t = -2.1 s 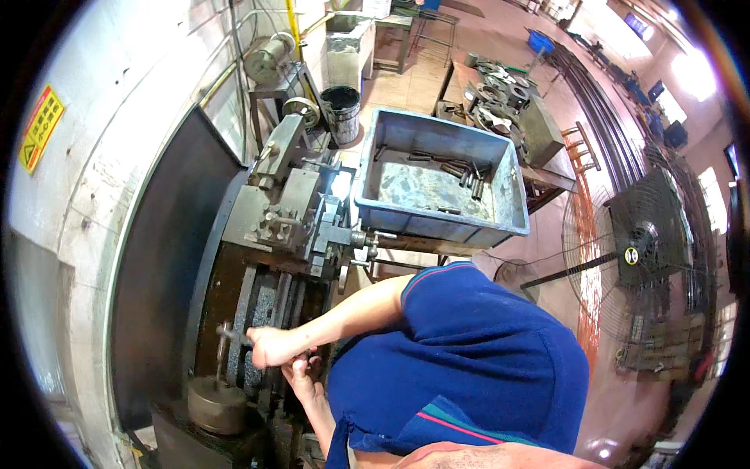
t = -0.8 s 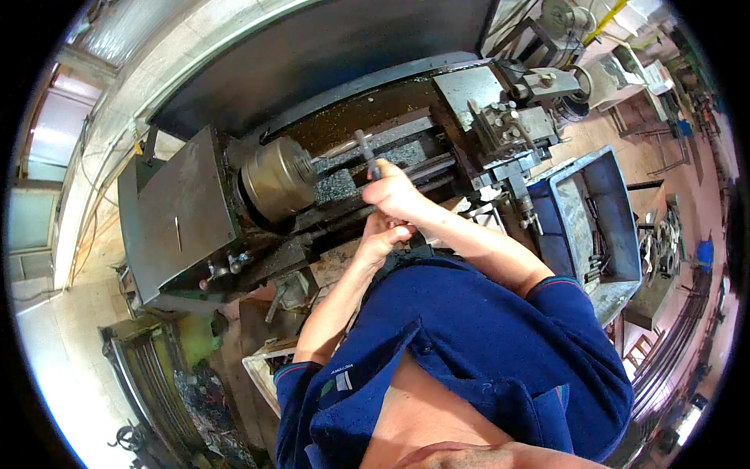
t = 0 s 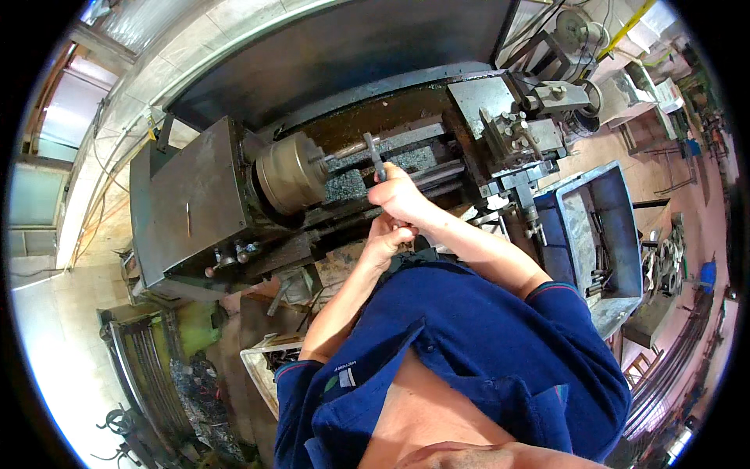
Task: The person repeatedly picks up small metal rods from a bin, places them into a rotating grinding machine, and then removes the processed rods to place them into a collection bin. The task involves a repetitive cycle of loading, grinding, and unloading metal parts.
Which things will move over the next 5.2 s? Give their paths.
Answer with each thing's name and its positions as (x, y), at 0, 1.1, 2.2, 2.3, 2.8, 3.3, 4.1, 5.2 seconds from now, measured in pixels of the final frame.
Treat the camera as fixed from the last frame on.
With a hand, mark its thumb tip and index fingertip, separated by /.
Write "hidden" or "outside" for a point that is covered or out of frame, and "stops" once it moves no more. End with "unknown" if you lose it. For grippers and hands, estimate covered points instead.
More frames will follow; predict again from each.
pliers with red and black handles: (381, 175) (388, 173) (441, 178) (455, 187) (519, 229) (561, 258) (477, 270) (416, 290)
short hollow metal rod: (355, 148) (361, 143) (431, 138) (452, 148) (544, 221) hidden hidden hidden
left hand: (414, 232)/(411, 217) (412, 228)/(413, 216) (444, 242)/(435, 206) (451, 246)/(439, 202) (483, 275)/(479, 225) (496, 288)/(497, 266) (310, 357)/(306, 354) (298, 353)/(303, 342)
right hand: (374, 192)/(380, 184) (380, 187)/(382, 182) (427, 192)/(430, 179) (444, 208)/(442, 188) (501, 248)/(501, 215) (574, 262)/(562, 243) (499, 271)/(461, 250) (428, 307)/(407, 294)

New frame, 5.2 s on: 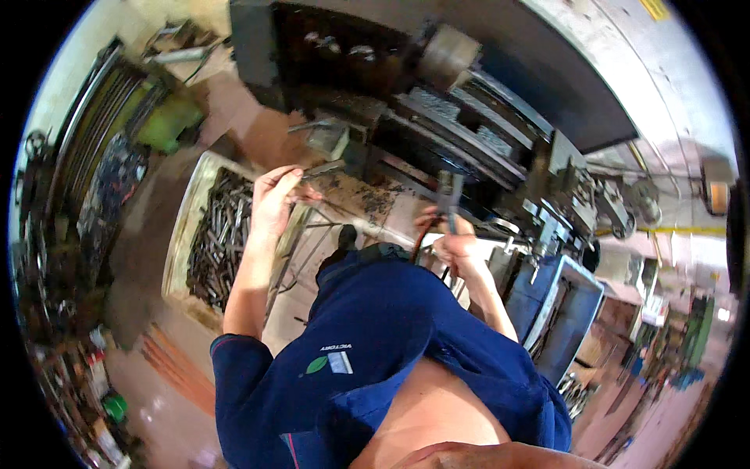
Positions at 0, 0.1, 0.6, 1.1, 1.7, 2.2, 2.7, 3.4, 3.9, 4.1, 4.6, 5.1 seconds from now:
pliers with red and black handles: (444, 215) (428, 213) (443, 216) (449, 216) (503, 182) (513, 153) (517, 150) (493, 132) (480, 121) (488, 129) stops
short hollow metal rod: (322, 169) (367, 161) (429, 185) (443, 183) (508, 149) (516, 122) (518, 117) (494, 102) (478, 89) (487, 98) (479, 91) (486, 94)
left hand: (296, 171)/(304, 170) (339, 159)/(350, 163) (415, 176)/(420, 184) (432, 169)/(435, 179) (470, 215)/(475, 193) (493, 205)/(502, 187) (505, 199)/(507, 185) (478, 188)/(478, 172) (473, 180)/(475, 165) stops
right hand: (443, 235)/(429, 213) (430, 241)/(414, 215) (432, 241)/(432, 224) (435, 236)/(442, 227) (489, 182)/(494, 177) (503, 155)/(507, 152) (503, 154)/(507, 148) (483, 133)/(485, 134) (468, 126)/(469, 127) (478, 131)/(480, 133) (470, 128)/(471, 128) (473, 128)/(475, 131)

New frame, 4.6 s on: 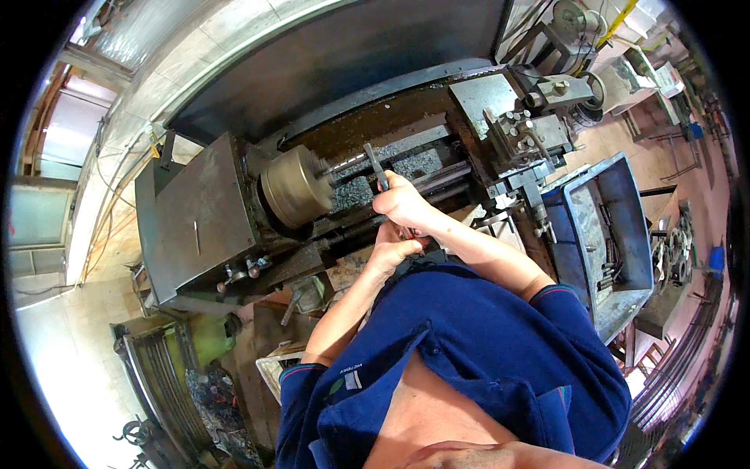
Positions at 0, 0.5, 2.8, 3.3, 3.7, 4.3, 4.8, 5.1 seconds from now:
pliers with red and black handles: (383, 182) (387, 179) (585, 262) (482, 282) (477, 283) (476, 279) (420, 311) (418, 327)
short hollow metal rod: hidden hidden hidden hidden hidden (331, 355) (330, 341) (367, 316)
left hand: (422, 243)/(415, 222) (426, 238)/(419, 222) (359, 326)/(348, 314) (329, 337)/(326, 340) (330, 338)/(325, 342) (325, 351)/(317, 349) (325, 347)/(318, 344) (363, 322)/(352, 320)
right hand: (379, 201)/(382, 193) (382, 197)/(387, 192) (595, 267)/(581, 236) (489, 284)/(470, 272) (485, 285)/(468, 273) (481, 283)/(466, 272) (441, 331)/(419, 318) (443, 352)/(429, 336)

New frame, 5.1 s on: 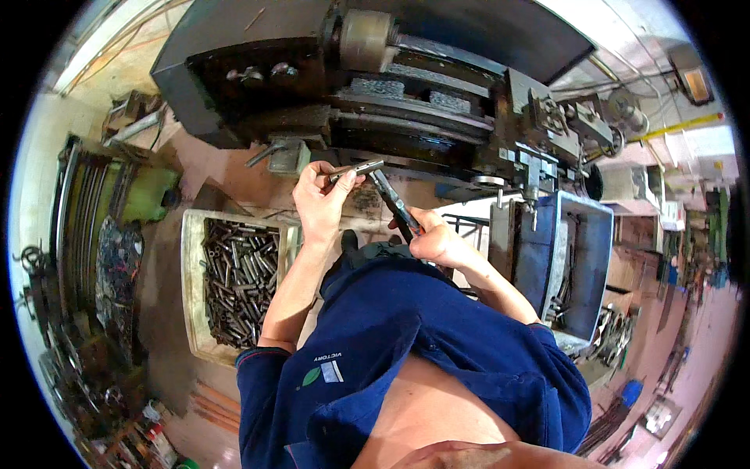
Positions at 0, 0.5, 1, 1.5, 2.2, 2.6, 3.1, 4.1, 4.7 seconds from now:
pliers with red and black handles: (398, 212) (420, 206) (422, 201) (433, 193) (469, 113) (467, 101) (441, 93) (422, 91) (426, 88)
short hollow metal rod: (357, 170) (393, 165) (400, 168) (419, 161) (464, 80) (459, 71) (431, 64) (408, 63) (413, 57)
left hand: (351, 172)/(338, 169) (390, 169)/(382, 164) (404, 174)/(398, 170) (411, 159)/(407, 151) (465, 169)/(468, 145) (464, 156)/(470, 141) (444, 149)/(449, 137) (430, 148)/(435, 134) (436, 143)/(438, 127)
right hand: (414, 249)/(401, 233) (423, 239)/(408, 217) (418, 234)/(410, 215) (426, 215)/(425, 203) (459, 121)/(464, 115) (457, 109)/(461, 105) (429, 102)/(435, 99) (414, 99)/(418, 96) (419, 96)/(423, 95)

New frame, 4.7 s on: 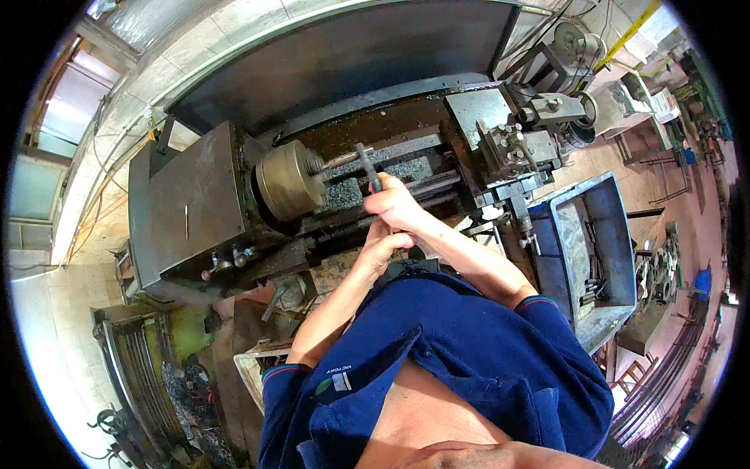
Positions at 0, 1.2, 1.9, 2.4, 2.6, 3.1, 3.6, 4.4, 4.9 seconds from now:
pliers with red and black handles: (375, 184) (372, 183) (475, 226) (571, 269) (578, 262) (477, 281) (446, 291) (383, 314) (398, 296)
short hollow metal rod: (346, 158) (348, 156) (484, 189) hidden hidden hidden hidden hidden hidden
short hollow metal rod: hidden hidden hidden hidden hidden hidden (301, 349) (336, 306) (366, 288)
left hand: (410, 240)/(406, 213) (411, 237)/(406, 215) (464, 279)/(455, 234) (399, 281)/(390, 262) (336, 324)/(324, 312) (296, 342)/(293, 339) (298, 345)/(300, 346) (315, 318)/(317, 312) (346, 296)/(349, 292)
right hand: (372, 201)/(376, 193) (370, 200)/(373, 193) (463, 245)/(463, 224) (581, 272)/(572, 257) (587, 261)/(579, 249) (489, 279)/(470, 267) (452, 290)/(440, 279) (397, 339)/(390, 328) (401, 323)/(400, 303)

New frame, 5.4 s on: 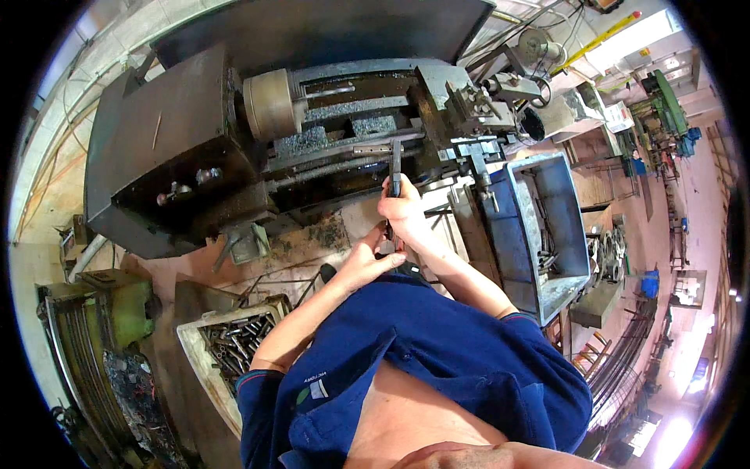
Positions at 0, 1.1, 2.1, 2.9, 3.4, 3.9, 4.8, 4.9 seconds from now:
pliers with red and black handles: (395, 185) (366, 125) (360, 126) (345, 126) (346, 126) (351, 126) (354, 124) (365, 124)
short hollow metal rod: (376, 149) (345, 97) (336, 100) (325, 98) (324, 98) (325, 98) (327, 97) (343, 95)
left hand: (401, 256)/(396, 225) (388, 178)/(388, 164) (380, 182)/(380, 168) (370, 179)/(370, 170) (375, 179)/(372, 166) (382, 177)/(375, 161) (384, 176)/(378, 162) (391, 175)/(385, 162)
right hand: (380, 203)/(386, 190) (360, 141)/(360, 132) (350, 141)/(353, 138) (339, 140)/(342, 136) (341, 139)/(344, 138) (348, 138)/(349, 135) (349, 136)/(350, 133) (358, 136)/(359, 134)

